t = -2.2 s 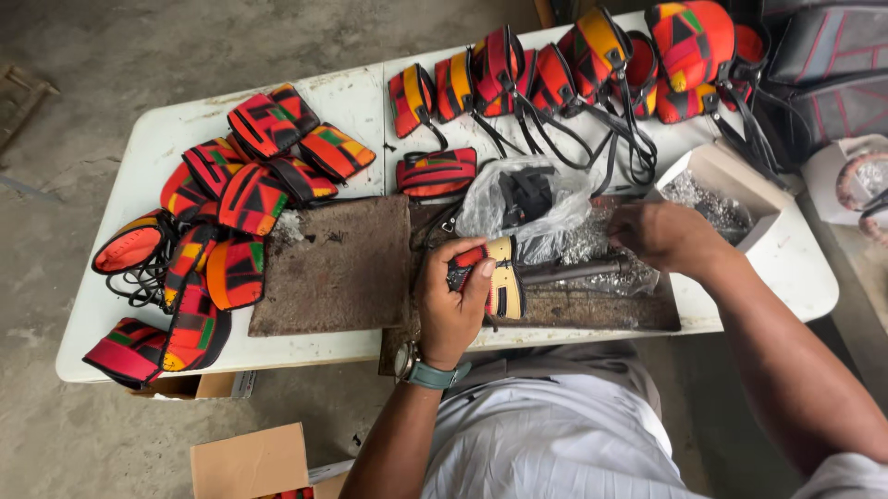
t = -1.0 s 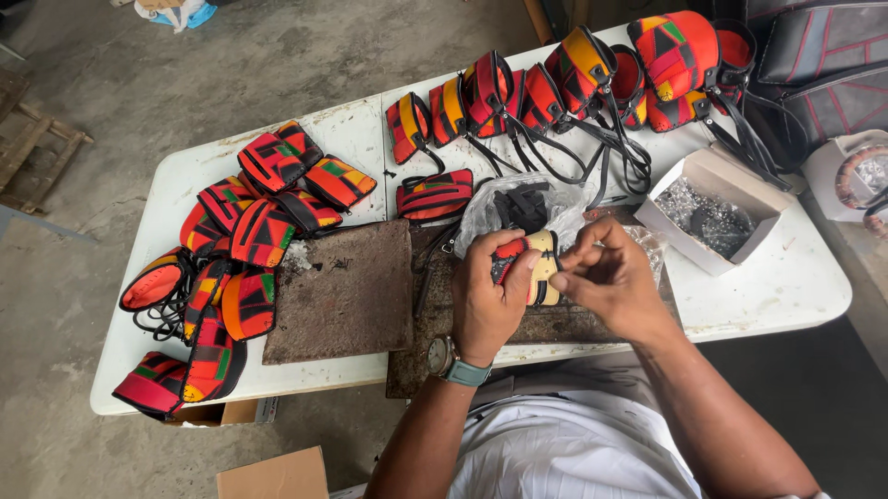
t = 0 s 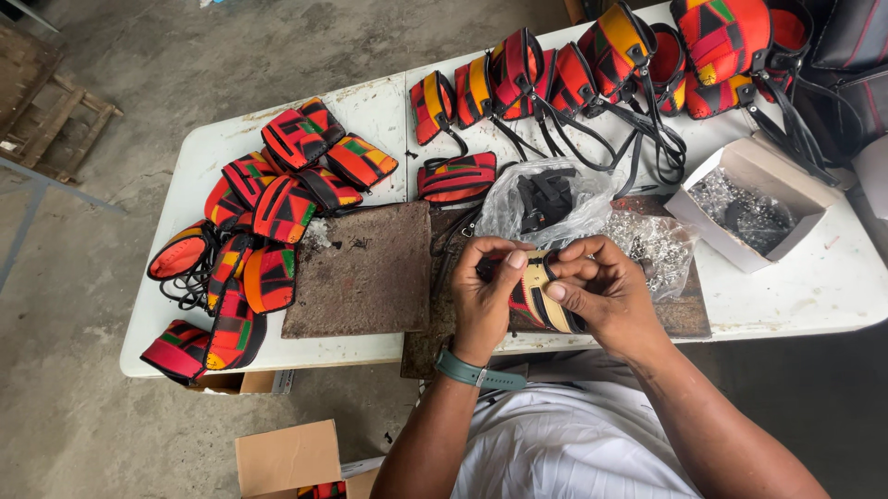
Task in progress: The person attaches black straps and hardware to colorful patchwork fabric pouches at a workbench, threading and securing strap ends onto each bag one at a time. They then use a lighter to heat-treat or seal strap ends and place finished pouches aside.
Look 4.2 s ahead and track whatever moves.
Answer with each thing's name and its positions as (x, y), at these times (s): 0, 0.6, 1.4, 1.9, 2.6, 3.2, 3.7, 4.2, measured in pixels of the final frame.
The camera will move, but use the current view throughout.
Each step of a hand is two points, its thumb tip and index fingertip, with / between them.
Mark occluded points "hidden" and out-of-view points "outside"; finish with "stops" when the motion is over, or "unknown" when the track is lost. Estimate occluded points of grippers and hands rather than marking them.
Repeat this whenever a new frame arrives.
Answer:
patchwork pouch with cream band: (537, 290) (533, 276) (536, 285) (526, 264) (559, 289) (543, 298) (545, 251) (536, 253)
left hand: (522, 255)/(515, 248) (541, 262)/(527, 242) (541, 268)/(527, 247) (503, 233)/(498, 224) (553, 278)/(544, 220) (501, 237)/(521, 244) (569, 269)/(532, 210) (558, 274)/(529, 218)
right hand: (556, 288)/(564, 259) (577, 265)/(546, 250) (571, 291)/(557, 276) (645, 240)/(640, 227) (569, 245)/(570, 245) (566, 240)/(568, 245) (574, 270)/(591, 219) (582, 236)/(585, 226)

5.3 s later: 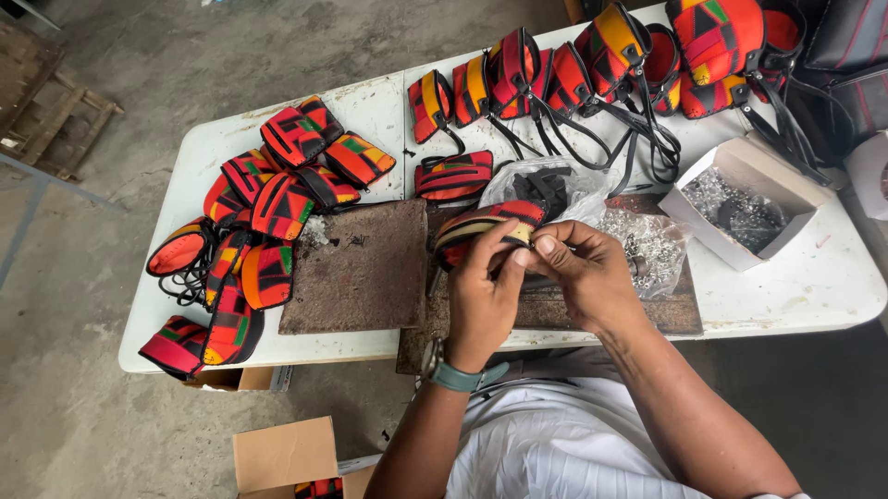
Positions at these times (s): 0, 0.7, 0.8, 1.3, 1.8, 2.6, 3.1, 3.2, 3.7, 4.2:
patchwork pouch with cream band: (488, 231) (495, 232) (492, 233) (492, 232) (478, 231) (482, 240) (527, 271) (527, 271) (490, 217) (482, 231)
left hand: (525, 252)/(512, 220) (520, 257)/(517, 233) (519, 255)/(516, 234) (520, 261)/(511, 229) (522, 262)/(515, 236) (520, 249)/(512, 236) (530, 235)/(519, 231) (529, 235)/(520, 231) (522, 238)/(524, 221) (522, 265)/(515, 246)
right hand: (548, 239)/(541, 240) (530, 250)/(533, 247) (530, 251)/(533, 250) (532, 251)/(535, 251) (537, 254)/(537, 259) (534, 265)/(555, 223) (541, 262)/(537, 218) (542, 266)/(532, 219) (537, 265)/(539, 242) (545, 267)/(546, 264)

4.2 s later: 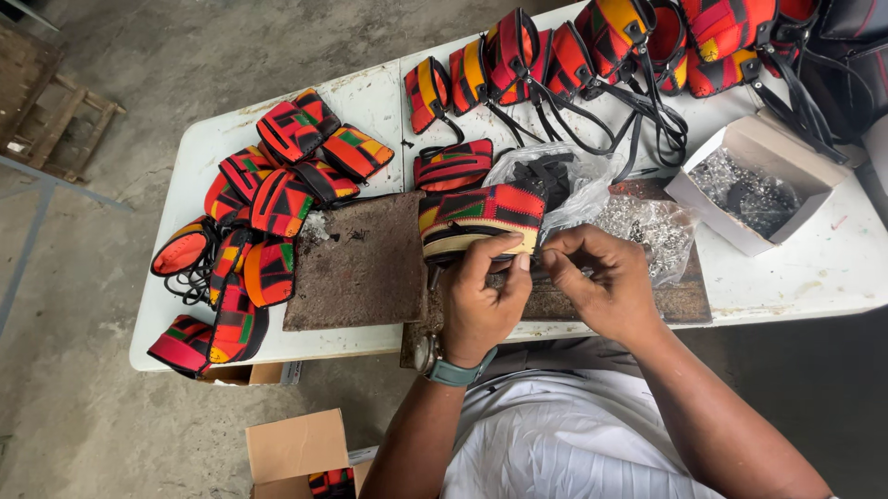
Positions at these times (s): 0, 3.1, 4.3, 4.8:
patchwork pouch with cream band: (481, 223) (545, 202) (556, 233) (544, 244)
left hand: (524, 258)/(516, 238) (559, 244)/(538, 228) (545, 252)/(532, 220) (546, 253)/(534, 205)
right hand: (548, 258)/(549, 255) (827, 246)/(833, 238) (586, 268)/(589, 251) (595, 277)/(590, 253)

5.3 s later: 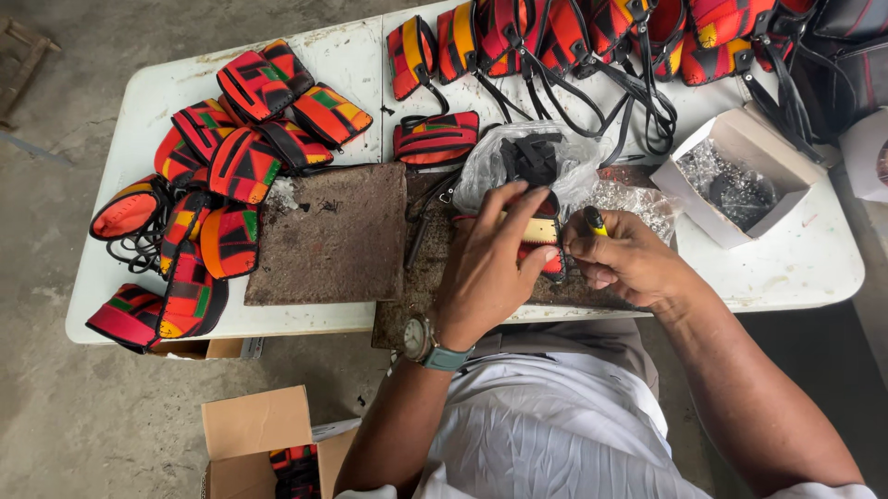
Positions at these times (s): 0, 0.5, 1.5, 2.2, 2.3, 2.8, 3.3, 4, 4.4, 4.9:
patchwork pouch with cream band: (534, 238) (545, 232) (474, 287) (439, 305) (432, 313) (446, 314) (454, 306) (481, 277) (492, 284) (503, 292)
yellow lighter: (595, 226) (604, 225) (531, 261) (495, 293) (486, 297) (500, 297) (516, 289) (583, 258) (551, 283) (554, 287)
left hand: (545, 253)/(549, 190) (558, 245)/(563, 196) (484, 291)/(484, 260) (445, 317)/(437, 274) (436, 319)/(434, 278) (454, 326)/(460, 282) (476, 320)/(472, 307) (487, 292)/(489, 284) (502, 294)/(502, 293) (516, 300)/(509, 301)
right hand: (575, 247)/(576, 246) (580, 246)/(582, 246) (506, 278)/(504, 277) (468, 305)/(470, 305) (461, 311)/(464, 310) (475, 310)/(477, 305) (490, 302)/(492, 297) (565, 259)/(550, 247) (524, 298)/(529, 276) (534, 307)/(540, 293)

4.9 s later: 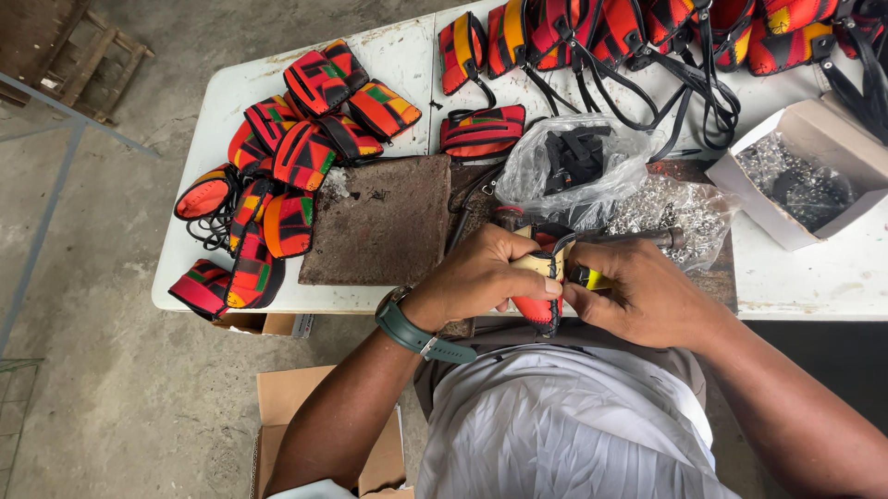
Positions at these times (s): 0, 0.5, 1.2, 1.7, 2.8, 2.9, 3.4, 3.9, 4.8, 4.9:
yellow lighter: (592, 279) (601, 278) (603, 278) (609, 258) (597, 277) (597, 277) (600, 277) (598, 279) (589, 272) (588, 272)
right hand: (571, 297)/(578, 284) (578, 299)/(585, 271) (583, 298)/(584, 262) (605, 270)/(612, 253) (582, 300)/(590, 249) (583, 300)/(590, 247) (584, 299)/(588, 245) (584, 301)/(591, 240) (574, 293)/(585, 225) (573, 292)/(583, 227)

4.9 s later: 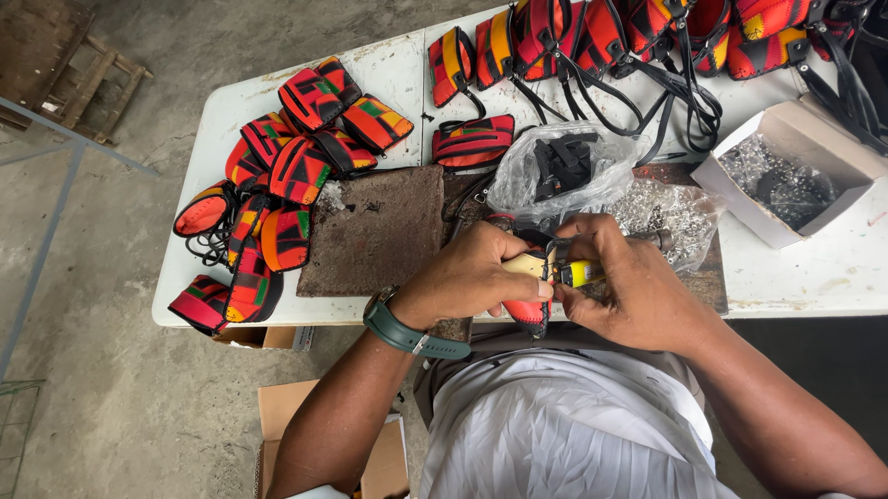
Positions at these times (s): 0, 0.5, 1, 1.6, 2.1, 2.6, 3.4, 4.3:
patchwork pouch with cream band: (529, 280) (527, 280) (536, 291) (518, 284) (517, 283) (494, 231) (471, 225) (481, 240)
yellow lighter: (579, 273) (577, 274) (598, 266) (650, 256) (575, 267) (602, 250) (536, 235) (548, 258)
left hand: (545, 291)/(542, 288) (542, 290)/(544, 285) (546, 295)/(551, 292) (523, 309)/(530, 297) (532, 297)/(534, 282) (508, 254)/(511, 237) (506, 248)/(497, 247) (484, 258)/(485, 251)
right hand: (565, 294)/(573, 229) (565, 296)/(571, 231) (575, 295)/(555, 257) (595, 261)/(587, 256) (529, 262)/(528, 246) (549, 254)/(552, 224) (516, 243)/(514, 221) (521, 257)/(527, 234)

